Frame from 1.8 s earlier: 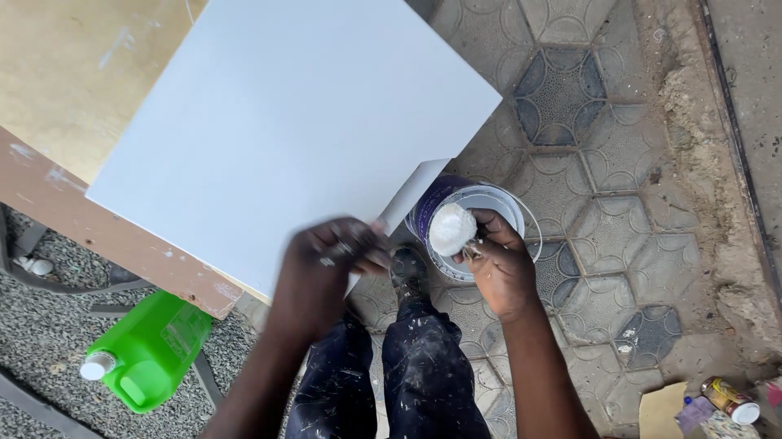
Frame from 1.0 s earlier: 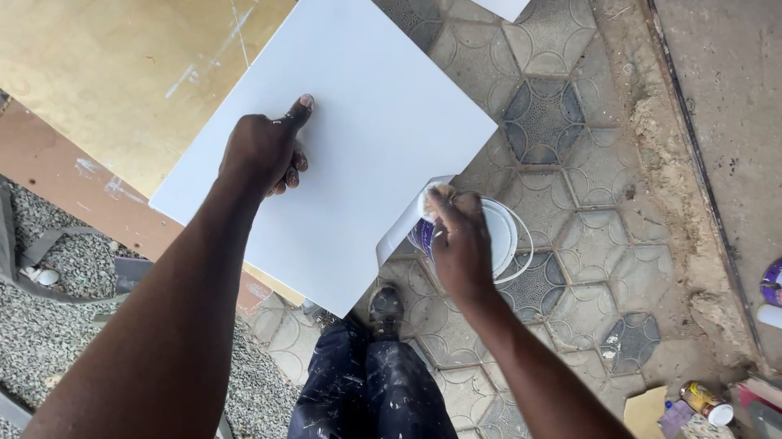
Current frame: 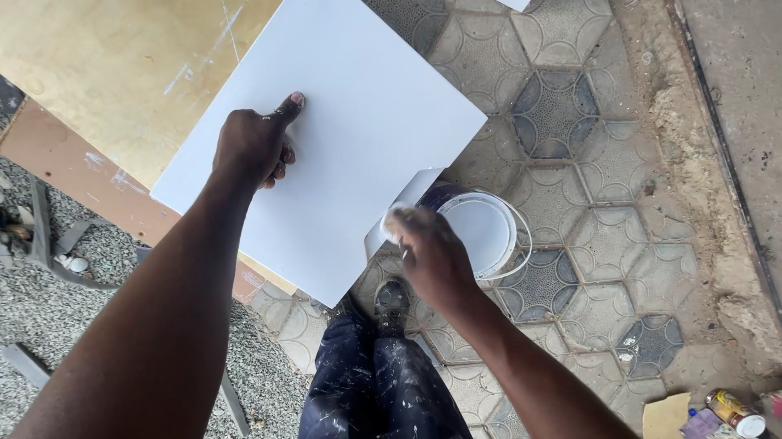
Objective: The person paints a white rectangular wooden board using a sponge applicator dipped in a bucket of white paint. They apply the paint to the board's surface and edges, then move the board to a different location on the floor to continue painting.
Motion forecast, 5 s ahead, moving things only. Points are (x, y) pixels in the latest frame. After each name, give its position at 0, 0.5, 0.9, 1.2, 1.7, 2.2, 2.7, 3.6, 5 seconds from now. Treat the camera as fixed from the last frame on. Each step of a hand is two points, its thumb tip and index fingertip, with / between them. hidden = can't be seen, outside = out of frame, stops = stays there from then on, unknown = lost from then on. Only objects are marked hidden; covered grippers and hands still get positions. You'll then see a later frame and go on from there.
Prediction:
round white sponge applicator: (397, 223) (408, 208) (401, 217) (422, 187) (479, 170) (342, 261) (472, 104) (470, 152) (517, 115)
right hand: (407, 241)/(392, 217) (416, 231)/(405, 207) (407, 243)/(399, 229) (421, 209)/(423, 192) (491, 173)/(492, 156) (342, 282)/(336, 272) (477, 99)/(487, 90) (484, 148)/(486, 160) (528, 125)/(526, 120)

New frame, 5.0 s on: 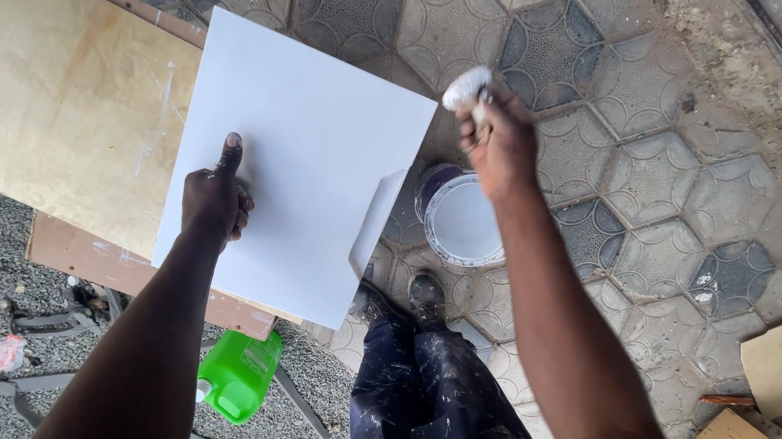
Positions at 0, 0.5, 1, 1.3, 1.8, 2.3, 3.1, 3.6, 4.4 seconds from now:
round white sponge applicator: (468, 90) (366, 259) (375, 222) (397, 190) (384, 199) (385, 200) (441, 144) (318, 269) (367, 157)
right hand: (482, 98)/(480, 92) (378, 261)/(370, 241) (381, 252)/(371, 241) (401, 207)/(404, 187) (392, 207)/(380, 189) (397, 225)/(388, 212) (456, 146)/(455, 128) (320, 274)/(321, 274) (364, 155)/(368, 152)

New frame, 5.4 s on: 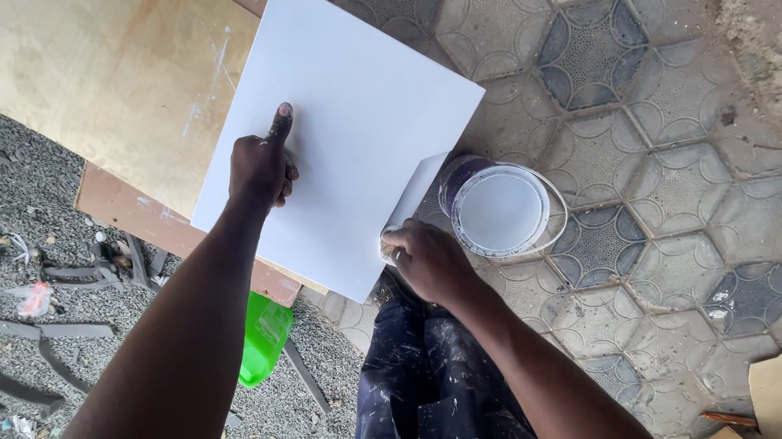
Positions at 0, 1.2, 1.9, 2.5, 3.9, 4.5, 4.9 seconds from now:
round white sponge applicator: (390, 245) (397, 280) (465, 158) (394, 234) (453, 188) (388, 284) (414, 246)
right hand: (398, 249)/(386, 241) (400, 264)/(394, 266) (467, 168)/(469, 151) (402, 258)/(397, 252) (469, 181)/(460, 186) (393, 266)/(389, 273) (425, 241)/(427, 248)

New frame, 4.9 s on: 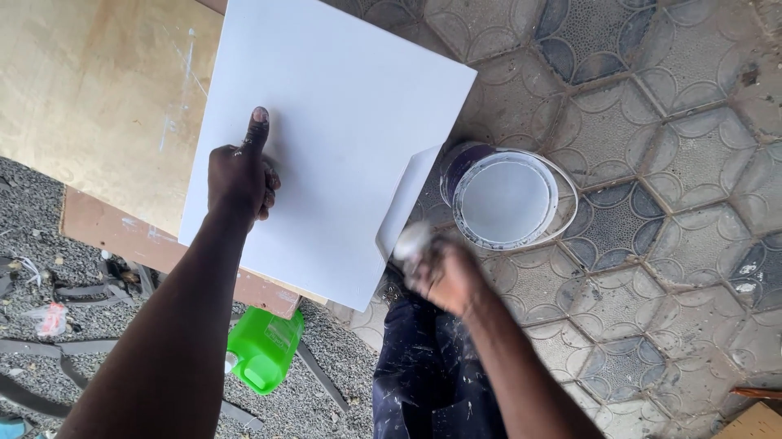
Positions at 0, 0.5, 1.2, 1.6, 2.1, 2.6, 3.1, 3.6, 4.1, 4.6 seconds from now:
round white sponge applicator: (413, 244) (368, 190) (380, 262) (354, 294) (329, 320) (457, 214) (441, 167) (374, 329) (487, 216) (494, 178)
left hand: (260, 106)/(277, 174) (254, 104)/(263, 180) (248, 115)/(262, 191) (238, 124)/(260, 201) (234, 136)/(254, 206) (289, 267)/(314, 302) (323, 284)/(343, 301) (326, 288)/(342, 322) (421, 340)/(411, 370) (453, 335)/(452, 319)
right hand: (424, 238)/(426, 246) (372, 194)/(372, 190) (385, 272)/(383, 264) (370, 304)/(349, 293) (337, 323)/(329, 321) (478, 222)/(472, 204) (448, 155)/(437, 159) (385, 320)/(380, 323) (489, 213)/(496, 202) (488, 179)/(492, 183)

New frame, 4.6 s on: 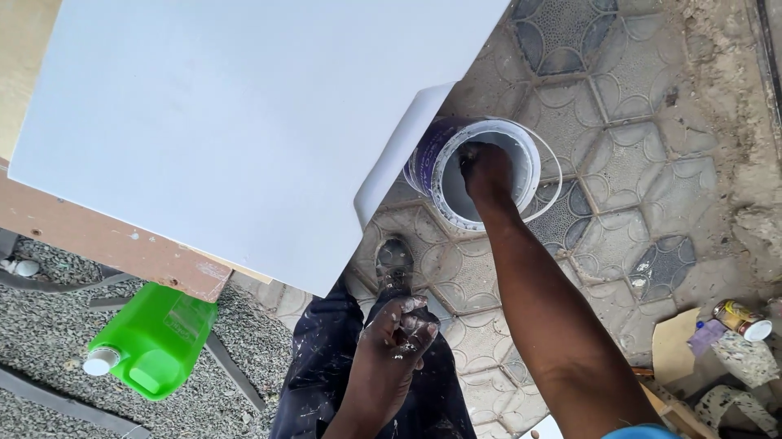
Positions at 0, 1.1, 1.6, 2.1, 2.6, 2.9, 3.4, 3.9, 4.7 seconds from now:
round white sponge applicator: (467, 156) (465, 192) (468, 193) (499, 186) (314, 175) (286, 183) (417, 9) (247, 294) (314, 176)
left hand: (435, 327)/(429, 307) (428, 331)/(395, 356) (414, 335)/(419, 334) (307, 322)/(325, 300) (87, 176)/outside (95, 173)/outside (92, 175)/outside (129, 172)/(62, 213) (104, 169)/(68, 196)
right hand: (461, 156)/(463, 161) (468, 175)/(475, 179) (474, 172)/(483, 174) (509, 160)/(497, 163) (313, 194)/(321, 151) (289, 201)/(282, 171) outside (260, 312)/(236, 292) (328, 188)/(323, 184)

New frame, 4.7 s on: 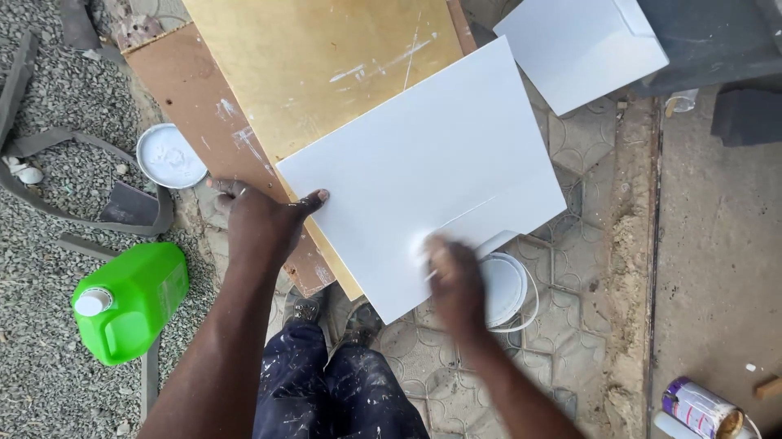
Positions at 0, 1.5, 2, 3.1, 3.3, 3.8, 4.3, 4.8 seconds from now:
round white sponge applicator: (426, 248) (559, 135) (344, 323) (469, 269) (480, 265) (469, 281) (487, 292) (463, 229)
left hand: (320, 186)/(261, 181) (314, 193)/(230, 189) (293, 216)/(213, 203) (460, 353)/(452, 355) (459, 353)/(451, 359) (463, 360)/(456, 356) (467, 371)/(456, 379) (297, 156)/(296, 206)
right hand: (432, 259)/(430, 255) (559, 135)/(568, 127) (348, 333)/(362, 322) (471, 263)/(472, 259) (475, 268)/(468, 266) (481, 283)/(483, 282) (500, 283)/(484, 277) (481, 232)/(468, 216)

